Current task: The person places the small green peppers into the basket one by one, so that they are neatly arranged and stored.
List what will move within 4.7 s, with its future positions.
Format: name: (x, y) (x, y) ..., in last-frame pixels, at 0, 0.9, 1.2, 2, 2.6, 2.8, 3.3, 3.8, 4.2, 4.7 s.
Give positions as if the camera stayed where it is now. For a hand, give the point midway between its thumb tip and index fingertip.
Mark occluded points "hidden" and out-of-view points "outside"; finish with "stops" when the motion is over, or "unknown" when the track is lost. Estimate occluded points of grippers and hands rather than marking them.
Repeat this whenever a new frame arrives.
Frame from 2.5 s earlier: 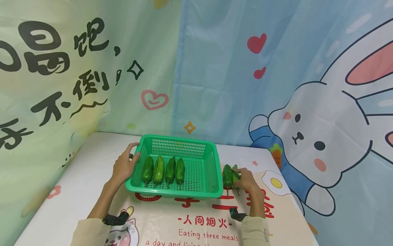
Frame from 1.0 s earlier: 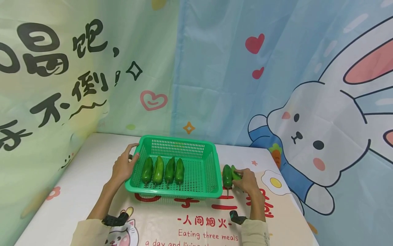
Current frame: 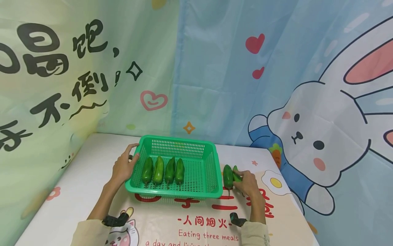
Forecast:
light green pepper: (237, 176) (240, 176) (240, 175) (239, 172) (238, 170) (237, 168) (235, 165) (229, 162) (222, 160) (211, 159)
right hand: (237, 175) (239, 176) (239, 175) (240, 173) (239, 170) (239, 168) (237, 165) (232, 161) (226, 158) (215, 158)

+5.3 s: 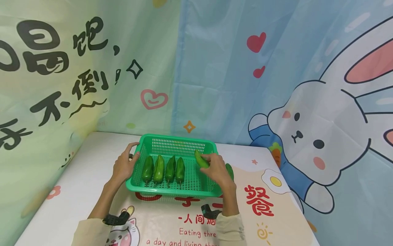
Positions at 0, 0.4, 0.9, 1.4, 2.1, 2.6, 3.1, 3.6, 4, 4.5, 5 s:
light green pepper: (202, 161) (197, 164) (193, 166) (192, 168) (190, 168) (192, 168) stops
right hand: (205, 160) (201, 163) (198, 165) (197, 169) (195, 171) (197, 170) (201, 159) (218, 155) (228, 158) (230, 167) (228, 171)

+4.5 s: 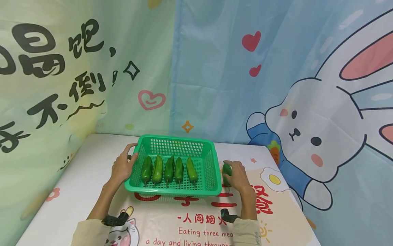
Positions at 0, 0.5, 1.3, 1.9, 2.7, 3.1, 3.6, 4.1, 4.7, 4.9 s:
dark green pepper: (227, 174) (226, 173) (226, 172) (226, 172) (227, 172) (228, 168) (230, 165) (231, 163) (226, 159) (224, 159)
right hand: (228, 166) (227, 170) (226, 171) (226, 171) (227, 170) (228, 168) (229, 165) (229, 163) (225, 159) (223, 159)

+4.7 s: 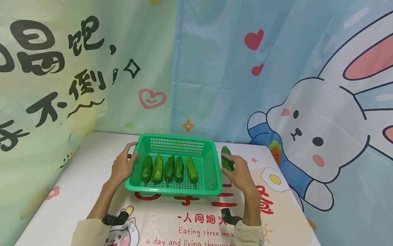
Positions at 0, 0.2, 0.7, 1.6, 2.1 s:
dark green pepper: (227, 159) (225, 159) (216, 158) (202, 162) (199, 166)
right hand: (226, 159) (224, 159) (216, 157) (202, 161) (201, 164)

